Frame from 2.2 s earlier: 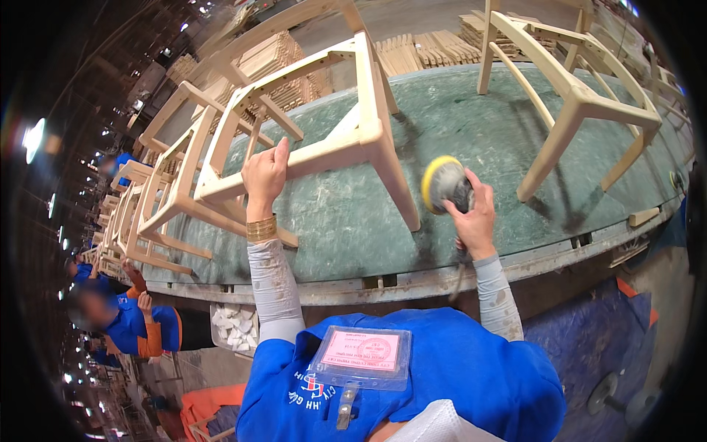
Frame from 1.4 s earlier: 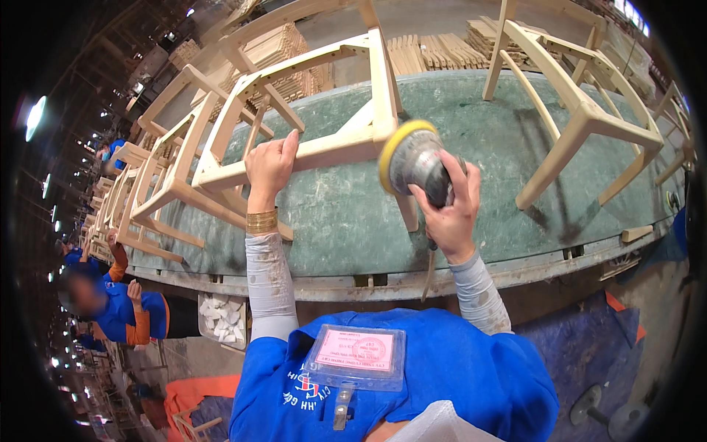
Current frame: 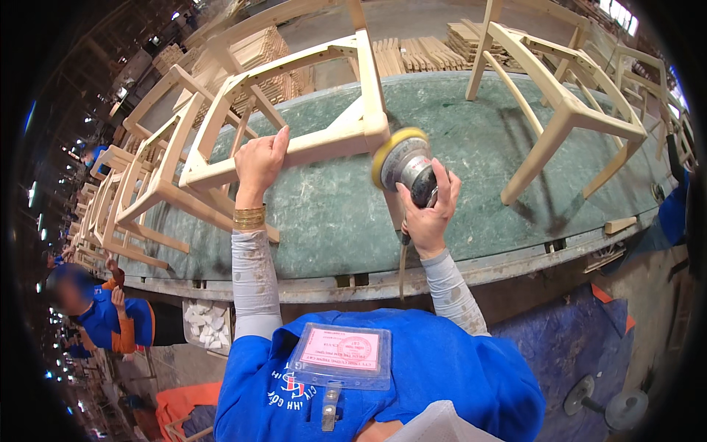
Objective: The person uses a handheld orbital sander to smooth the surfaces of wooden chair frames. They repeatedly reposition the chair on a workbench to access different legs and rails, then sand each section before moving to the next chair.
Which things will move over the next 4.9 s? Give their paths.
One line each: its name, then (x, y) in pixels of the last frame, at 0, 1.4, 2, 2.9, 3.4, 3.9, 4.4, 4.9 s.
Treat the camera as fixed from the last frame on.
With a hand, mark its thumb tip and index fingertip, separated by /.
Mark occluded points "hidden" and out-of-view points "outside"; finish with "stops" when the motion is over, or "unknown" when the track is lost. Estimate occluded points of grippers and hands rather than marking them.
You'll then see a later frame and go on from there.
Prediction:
orbital sander with yellow pad: (405, 165) (301, 209) (376, 182) (482, 211) (498, 195) (498, 195) (498, 195) (491, 203)
light wooden chair frame: (293, 105) (289, 110) (294, 107) (291, 124) (302, 170) (333, 103) (319, 76) (316, 66)
left hand: (285, 129)/(278, 150) (293, 127)/(286, 146) (291, 126)/(284, 146) (425, 172)/(396, 160) (331, 316)/(326, 294) (202, 306)/(231, 287) (179, 125)/(192, 135) (182, 107)/(192, 118)
right hand: (399, 188)/(430, 160) (399, 184)/(426, 160) (406, 183)/(444, 158) (485, 211)/(496, 187) (418, 101)/(400, 110) (500, 93)/(474, 112) (467, 96)/(464, 106) (487, 204)/(503, 190)

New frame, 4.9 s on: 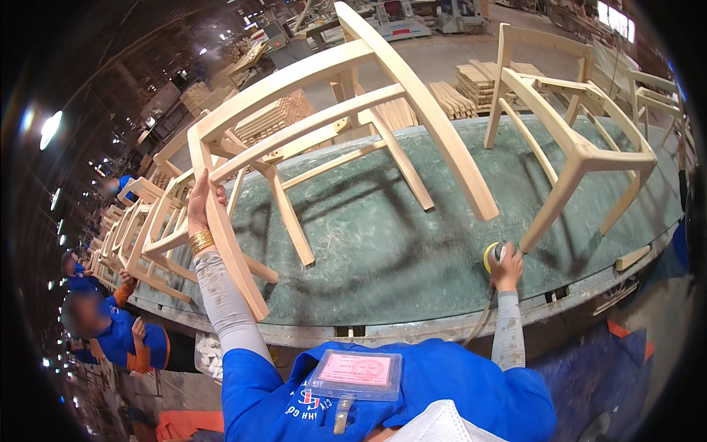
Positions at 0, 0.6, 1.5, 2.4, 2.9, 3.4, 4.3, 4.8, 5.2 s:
orbital sander with yellow pad: (496, 256) (497, 256) (498, 256) (493, 263) (386, 320) (189, 342) (202, 334) (213, 339) (207, 334)
light wooden chair frame: (326, 133) (336, 146) (325, 132) (303, 164) (280, 169) (267, 198) (260, 202) stops
left hand: (206, 167)/(216, 177) (199, 171)/(211, 180) (200, 173)/(216, 182) (190, 180)/(223, 187) (194, 179)/(228, 182) (204, 191)/(236, 195) (209, 196)/(238, 196) stops
right hand: (494, 256)/(510, 241) (502, 253)/(509, 238) (498, 255)/(509, 237) (498, 258)/(509, 235) (404, 318)/(413, 287) (264, 324)/(237, 300) (274, 333)/(249, 307) (277, 341)/(255, 316) (275, 336)/(253, 310)

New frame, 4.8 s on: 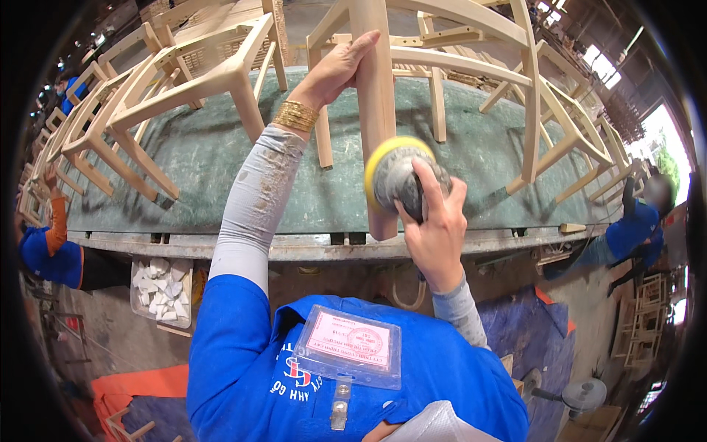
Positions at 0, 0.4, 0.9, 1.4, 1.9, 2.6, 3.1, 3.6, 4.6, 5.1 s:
orbital sander with yellow pad: (405, 179) (404, 169) (407, 201) (404, 168) (410, 222) (404, 190) (409, 201) (394, 189) (412, 151) (441, 239)
light wooden chair frame: (433, 66) (431, 68) (435, 69) (433, 70) (431, 69) (434, 70) (427, 63) (427, 66) (425, 67) (411, 72)
left hand: (371, 34)/(381, 52) (369, 35)/(380, 51) (373, 38)/(382, 52) (371, 38)/(381, 48) (369, 34)/(377, 41) (373, 41)/(378, 44) (366, 27)/(375, 36) (373, 27)/(379, 33) (366, 20)/(372, 21) (353, 9)/(370, 20)
right hand: (404, 210)/(419, 166) (405, 203)/(420, 158) (406, 229)/(419, 187) (404, 194)/(419, 146) (416, 246)/(424, 201) (401, 215)/(414, 168) (409, 229)/(423, 184) (394, 223)/(400, 174) (417, 174)/(428, 125) (439, 248)/(464, 215)

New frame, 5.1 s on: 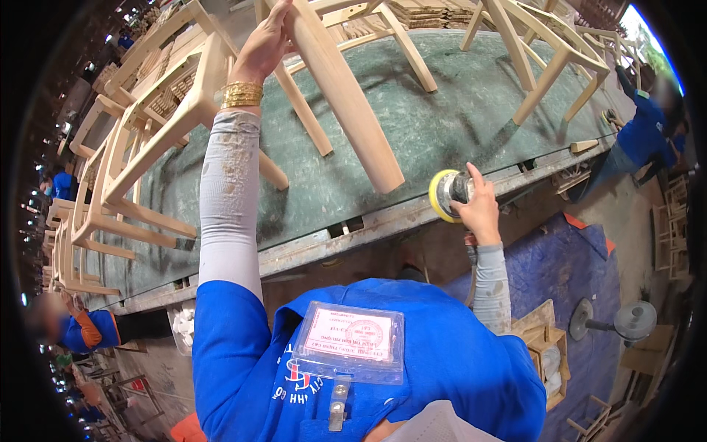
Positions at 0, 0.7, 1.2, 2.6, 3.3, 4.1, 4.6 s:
orbital sander with yellow pad: (453, 194) (451, 152) (395, 162) (403, 154) (434, 157) (462, 145) (464, 142)
light wooden chair frame: (365, 39) (360, 33) (359, 31) (368, 33) (371, 25) (392, 13) (385, 9)
left hand: (281, 2)/(304, 4) outside/(303, 3) outside outside outside (281, 2)/(295, 5) (278, 14)/(293, 16)
right hand: (455, 204)/(470, 163) (455, 170)/(468, 134) (412, 203)/(400, 155) (415, 191)/(408, 138) (440, 186)/(452, 136) (464, 150)/(471, 125) (407, 158)/(406, 127)

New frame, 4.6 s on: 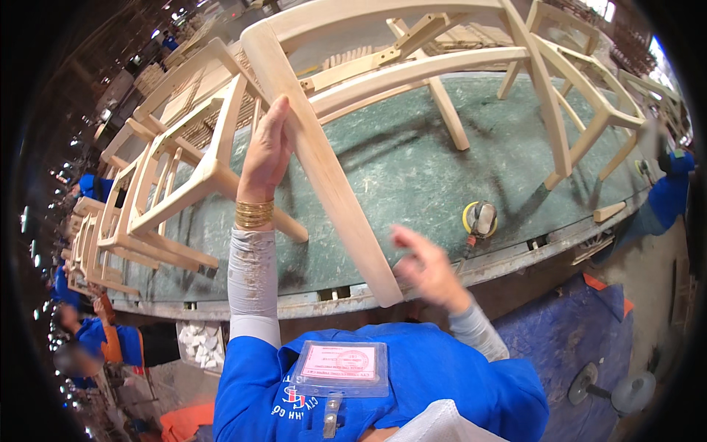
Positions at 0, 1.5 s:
light wooden chair frame: (392, 88) (429, 80)
left hand: (274, 101)/(295, 95) (349, 157)/(347, 159)
right hand: (397, 259)/(404, 222) (448, 288)/(483, 281)

